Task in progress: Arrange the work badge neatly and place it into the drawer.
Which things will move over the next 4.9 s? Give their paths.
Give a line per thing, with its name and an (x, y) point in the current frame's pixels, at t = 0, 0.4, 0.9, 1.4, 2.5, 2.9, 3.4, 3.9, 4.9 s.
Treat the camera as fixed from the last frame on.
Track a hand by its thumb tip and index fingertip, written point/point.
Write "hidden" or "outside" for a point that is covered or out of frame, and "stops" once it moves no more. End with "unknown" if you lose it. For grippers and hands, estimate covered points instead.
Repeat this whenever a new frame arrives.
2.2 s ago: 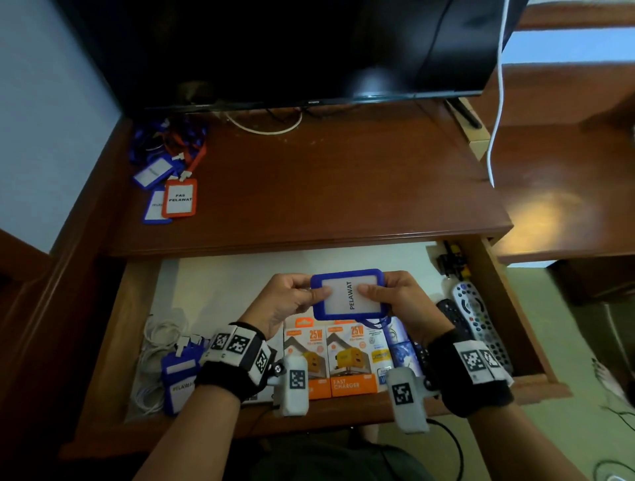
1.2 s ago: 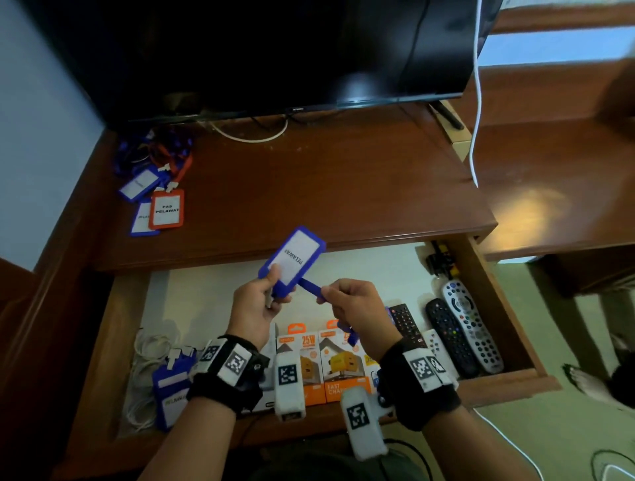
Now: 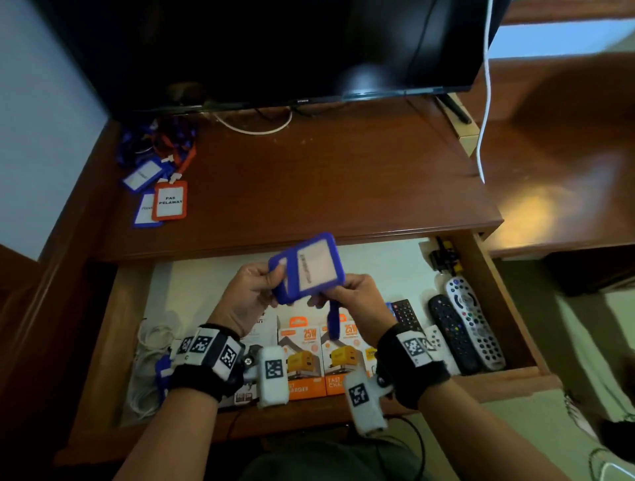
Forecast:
blue PELAWAT badge with lanyard: (307, 268) (238, 234) (227, 233) (314, 300) (317, 260) (323, 284) (332, 310) (289, 259) (173, 307)
left hand: (292, 263)/(298, 274) (215, 244)/(225, 243) (213, 238)/(219, 249) (297, 288)/(292, 298) (290, 261)/(302, 262) (297, 281)/(306, 287) (311, 298)/(314, 303) (265, 270)/(276, 274) (155, 313)/(161, 311)
right hand: (320, 286)/(314, 294) (305, 293)/(312, 291) (306, 289)/(318, 303) (317, 236)/(305, 249) (325, 255)/(314, 247) (311, 278)/(285, 245) (321, 255)/(320, 260) (311, 280)/(311, 284) (207, 317)/(202, 326)

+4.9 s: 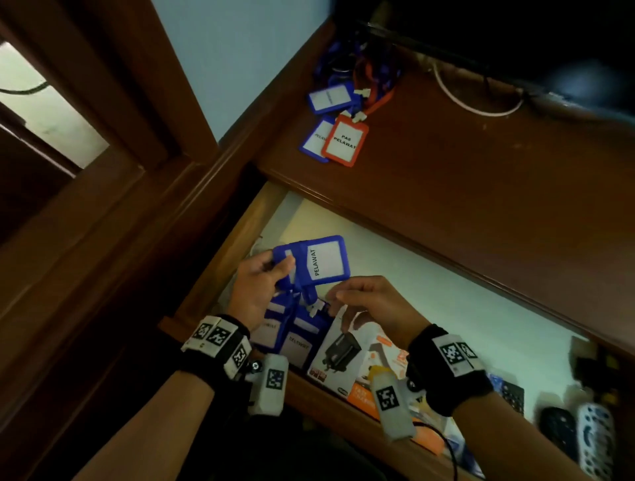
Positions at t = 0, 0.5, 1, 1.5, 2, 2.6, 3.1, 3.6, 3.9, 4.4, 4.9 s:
blue PELAWAT badge with lanyard: (312, 263) (292, 322) (303, 334) (301, 345) stops
red PAS PELAWAT badge with lanyard: (345, 140) (345, 140) (356, 156) (416, 214) (450, 232) (449, 284) (462, 327) (445, 295) (465, 312) (490, 281) (513, 285)
left hand: (293, 258)/(298, 259) (297, 302)/(288, 300) (312, 316)/(309, 306) (343, 289)/(344, 290) (397, 273)/(399, 273) (464, 282)/(462, 262) (471, 335)/(495, 324) (461, 303)/(481, 286) (487, 316)/(505, 297) (521, 297)/(526, 264) (530, 292)/(540, 261)
right hand: (338, 295)/(329, 300) (333, 184)/(346, 160) (327, 208)/(351, 166) (406, 248)/(410, 233) (446, 264)/(449, 240) (493, 326)/(468, 301) (556, 266)/(513, 258) (568, 327)/(556, 306) (536, 339)/(534, 333) (529, 328)/(528, 332) (528, 331)/(525, 340)

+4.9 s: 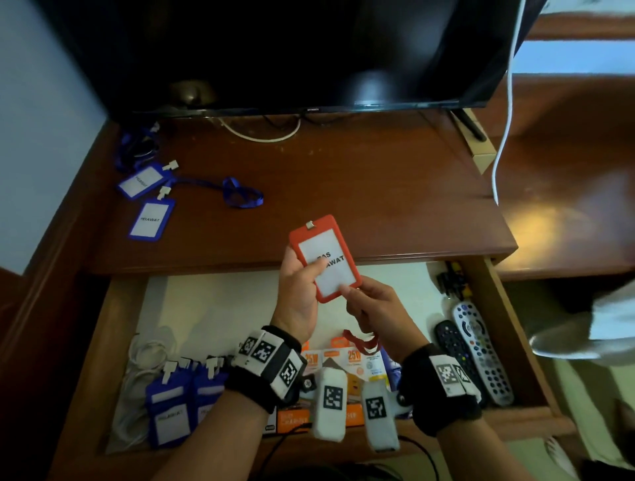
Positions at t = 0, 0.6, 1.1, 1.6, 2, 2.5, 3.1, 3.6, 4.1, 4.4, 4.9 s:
red PAS PELAWAT badge with lanyard: (324, 258) (307, 296) (276, 291) (279, 299) (280, 297) (292, 314) (244, 250) (290, 316) (294, 298) (270, 261) (267, 327)
left hand: (327, 258)/(320, 234) (303, 279)/(305, 264) (279, 289)/(271, 273) (281, 300)/(274, 288) (272, 285)/(254, 288) (288, 318)/(289, 318) (249, 267)/(252, 263) (293, 311)/(290, 315) (285, 299)/(293, 295) (264, 271)/(270, 266) (282, 318)/(278, 326)
right hand: (342, 286)/(341, 294) (342, 304)/(343, 310) (321, 290)/(326, 300) (320, 289)/(314, 298) (321, 290)/(313, 294) (325, 295)/(330, 311) (313, 300)/(316, 322) (301, 288)/(308, 307) (314, 301)/(315, 311) (302, 295)/(309, 316) (278, 311)/(288, 329)

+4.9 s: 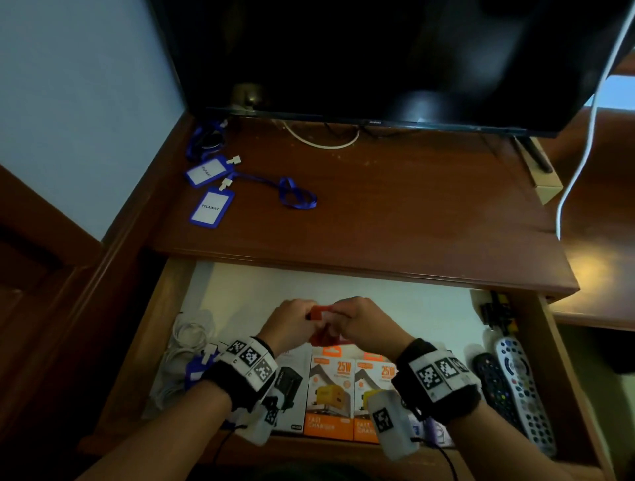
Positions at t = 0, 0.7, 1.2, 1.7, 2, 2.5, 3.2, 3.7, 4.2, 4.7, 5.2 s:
red PAS PELAWAT badge with lanyard: (325, 326) (303, 336) (195, 288) (104, 295) (100, 358) (104, 380) (215, 408) stops
blue PELAWAT badge with lanyard: (212, 207) (212, 207) (212, 207) (212, 207) (212, 207) (212, 206) (318, 242) (300, 278) (344, 293) (332, 242) (339, 262)
left hand: (325, 321)/(321, 328) (303, 314)/(316, 315) (264, 285)/(278, 278) (198, 309)/(205, 302) (191, 349)/(183, 350) (204, 365)/(195, 362) (241, 306)/(241, 304) (295, 261)/(297, 259) (361, 278)/(367, 246) (334, 226)/(329, 194) (334, 244)/(344, 208)
right hand: (326, 313)/(333, 333) (322, 299)/(324, 322) (283, 300)/(284, 315) (255, 291)/(251, 307) (236, 241)/(234, 241) (194, 260)/(202, 215) (319, 264)/(320, 255) (318, 297)/(299, 272) (355, 239)/(347, 222) (338, 243)/(332, 240) (342, 264)/(339, 271)

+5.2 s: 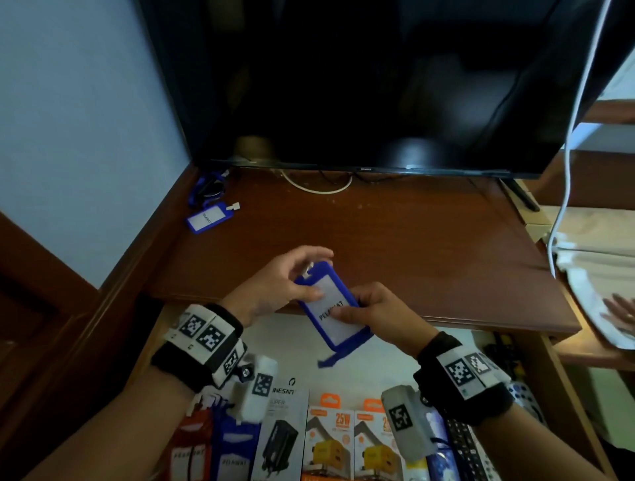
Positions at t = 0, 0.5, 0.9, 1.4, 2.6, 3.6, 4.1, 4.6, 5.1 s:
blue PELAWAT badge with lanyard: (331, 306) (343, 311) (325, 272) (306, 257) (299, 270) (240, 327) (198, 361) (143, 437) (152, 453)
left hand: (324, 289)/(333, 253) (330, 308)/(330, 292) (305, 277)/(308, 271) (299, 262)/(290, 262) (288, 278)/(286, 276) (236, 329)/(247, 320) (191, 362)/(201, 350) (170, 418)/(160, 417) (184, 421)/(180, 424)
right hand: (332, 309)/(330, 316) (339, 305)/(345, 317) (348, 300)/(351, 311) (329, 299)/(334, 323) (315, 322)/(322, 348) (249, 346)/(248, 362) (229, 321)/(224, 334) (183, 257)/(195, 241) (189, 268)/(203, 235)

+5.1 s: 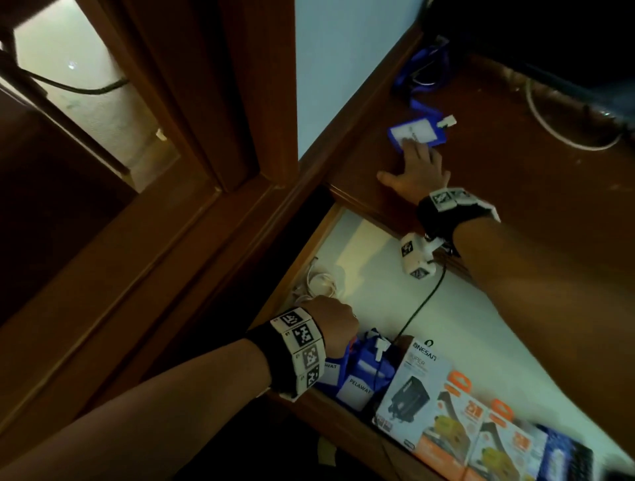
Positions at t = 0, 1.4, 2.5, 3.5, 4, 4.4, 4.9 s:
blue PELAWAT badge with lanyard: (331, 369) hidden hidden (403, 426) stops
blue PELAWAT badge with lanyard: (416, 134) (609, 325) outside (560, 365) (535, 354) (521, 329) (550, 298)
left hand: (340, 337)/(332, 335) (525, 342)/(500, 336) outside (589, 358)/(586, 342) (532, 344)/(541, 343) (506, 309)/(512, 316) (530, 282)/(519, 281)
right hand: (378, 176)/(405, 139) outside outside (591, 384)/(579, 399) (570, 366)/(563, 377) (580, 377)/(566, 408) (565, 379)/(562, 411)

